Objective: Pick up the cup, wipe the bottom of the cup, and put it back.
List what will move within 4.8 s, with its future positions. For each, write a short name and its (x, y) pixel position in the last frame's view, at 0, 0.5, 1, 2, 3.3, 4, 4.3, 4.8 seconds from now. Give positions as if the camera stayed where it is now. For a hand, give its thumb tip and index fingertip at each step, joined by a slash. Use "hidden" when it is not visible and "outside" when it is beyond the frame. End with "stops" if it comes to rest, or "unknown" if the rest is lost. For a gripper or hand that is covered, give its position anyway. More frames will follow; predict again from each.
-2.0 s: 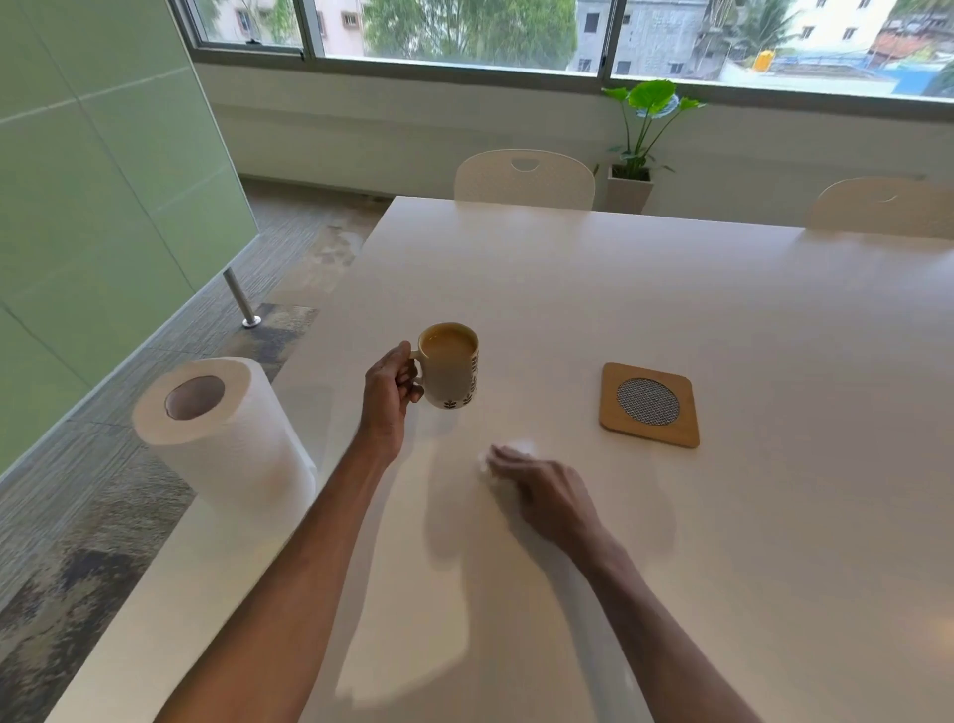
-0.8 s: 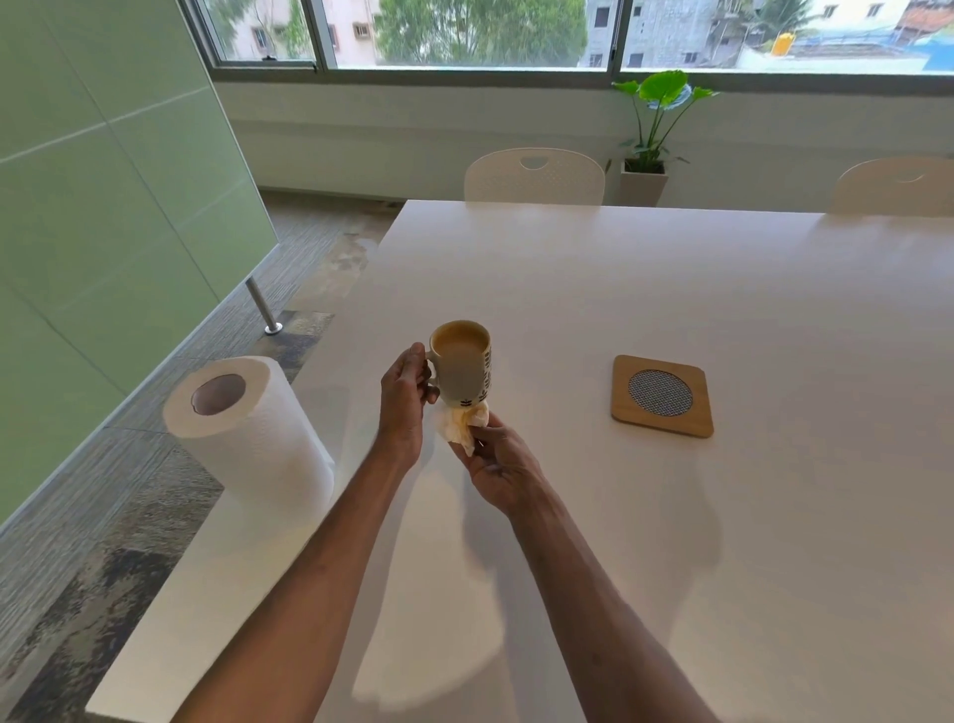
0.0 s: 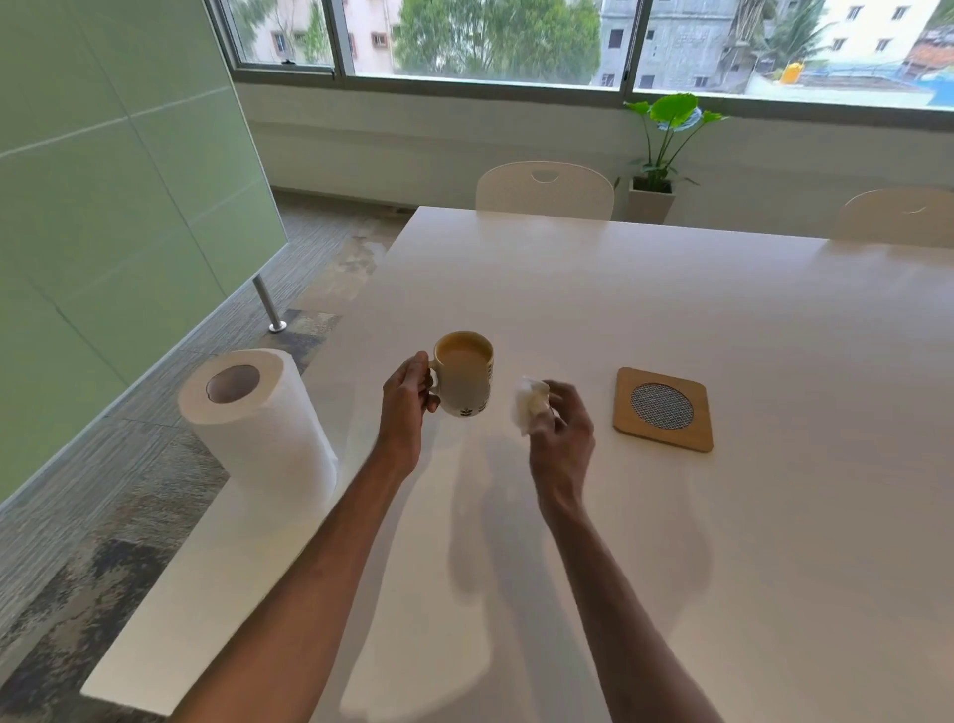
crumpled stained tissue: (532, 405) (490, 393) (503, 378) (458, 378) (479, 387) (533, 449) (507, 446) (496, 453)
left hand: (422, 361)/(424, 381) (427, 363)/(430, 383) (428, 357)/(434, 378) (421, 357)/(433, 375) (433, 365)/(437, 386) (425, 364)/(422, 384) (428, 369)/(428, 389) (429, 380)/(430, 396)
right hand: (544, 409)/(536, 391) (493, 413)/(502, 371) (506, 407)/(522, 362) (476, 409)/(448, 386) (504, 422)/(470, 408) (543, 434)/(513, 423) (515, 426)/(496, 376) (507, 431)/(491, 383)

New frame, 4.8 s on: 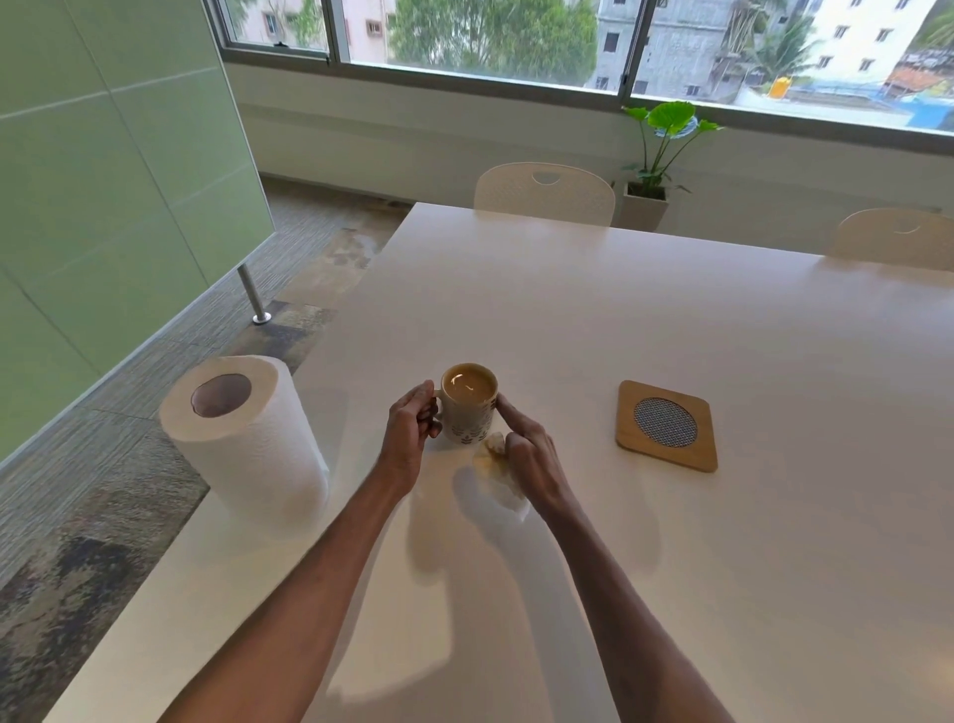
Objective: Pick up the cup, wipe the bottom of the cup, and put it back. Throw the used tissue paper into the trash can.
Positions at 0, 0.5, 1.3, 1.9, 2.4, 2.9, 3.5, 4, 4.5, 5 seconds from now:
crumpled stained tissue: (499, 470) (497, 471) (493, 470) (488, 480) (420, 521) (269, 638) outside (235, 706) (236, 720) (236, 720)
left hand: (429, 389)/(430, 406) (428, 393)/(430, 409) (426, 402)/(434, 396) (437, 485)/(437, 470) (397, 596)/(385, 574) outside outside outside outside outside
right hand: (512, 448)/(495, 395) (513, 450)/(494, 396) (506, 450)/(495, 397) (511, 504)/(500, 489) (433, 596)/(423, 570) outside outside outside/(176, 715) outside/(130, 720) outside

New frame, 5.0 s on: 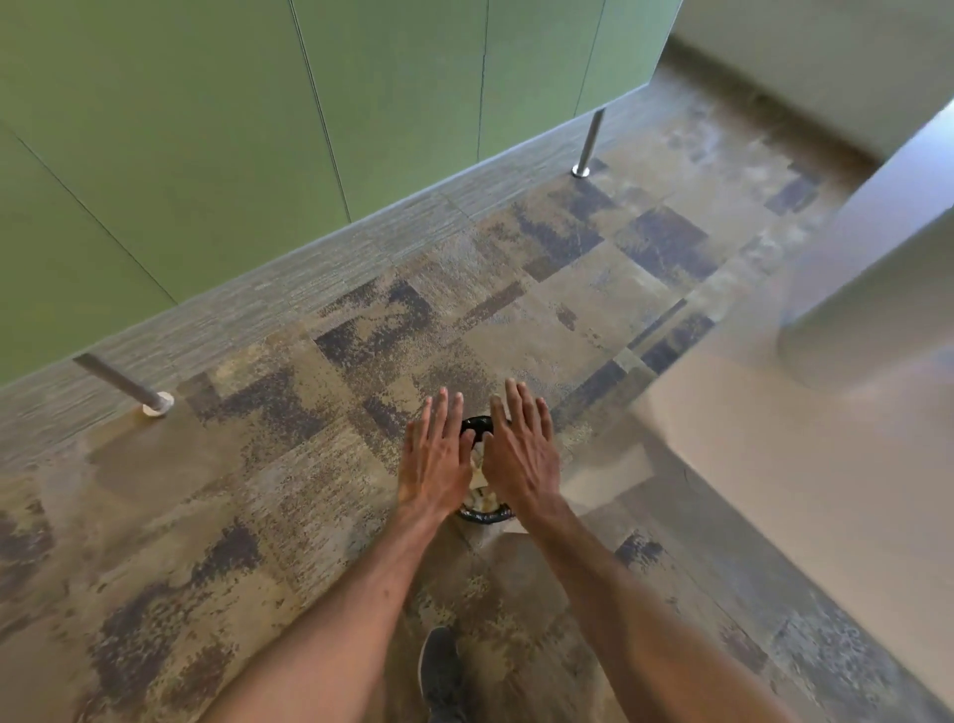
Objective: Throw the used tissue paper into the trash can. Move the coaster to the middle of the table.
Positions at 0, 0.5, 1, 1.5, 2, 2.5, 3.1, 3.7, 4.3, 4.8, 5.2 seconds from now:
left hand: (467, 427)/(450, 390) (549, 474)/(521, 410) (893, 561)/(870, 473) outside outside outside outside outside outside outside outside
right hand: (494, 430)/(501, 389) (601, 478)/(617, 409) outside outside outside outside outside outside outside outside outside

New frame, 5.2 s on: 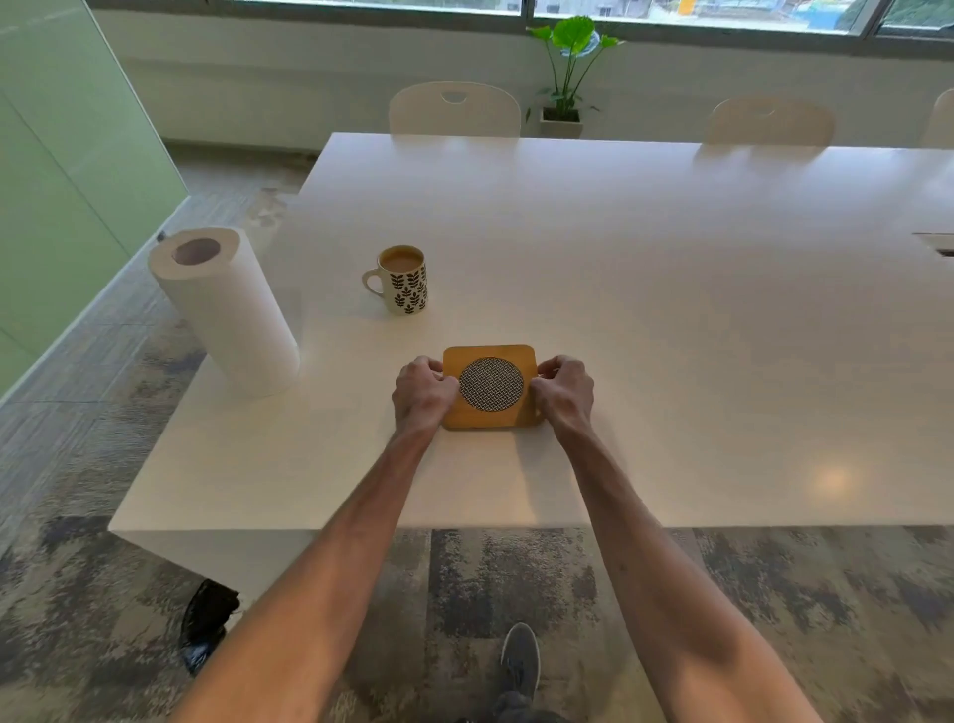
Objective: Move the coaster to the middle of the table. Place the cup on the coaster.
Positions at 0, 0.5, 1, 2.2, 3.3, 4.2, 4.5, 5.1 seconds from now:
patterned mug of coffee: (404, 279) (404, 279) (404, 279) (405, 278) (439, 298) (491, 357) (494, 365) (494, 368)
left hand: (441, 380)/(437, 367) (441, 385)/(438, 373) (439, 379)/(432, 365) (366, 273)/(372, 280) (398, 289)/(404, 298) (449, 343)/(456, 353) (453, 351)/(460, 360) (451, 355)/(456, 364)
right hand: (541, 389)/(540, 375) (541, 395)/(538, 382) (541, 387)/(543, 373) (406, 302)/(417, 257) (442, 321)/(452, 287) (487, 386)/(505, 353) (493, 392)/(510, 357) (492, 398)/(511, 358)

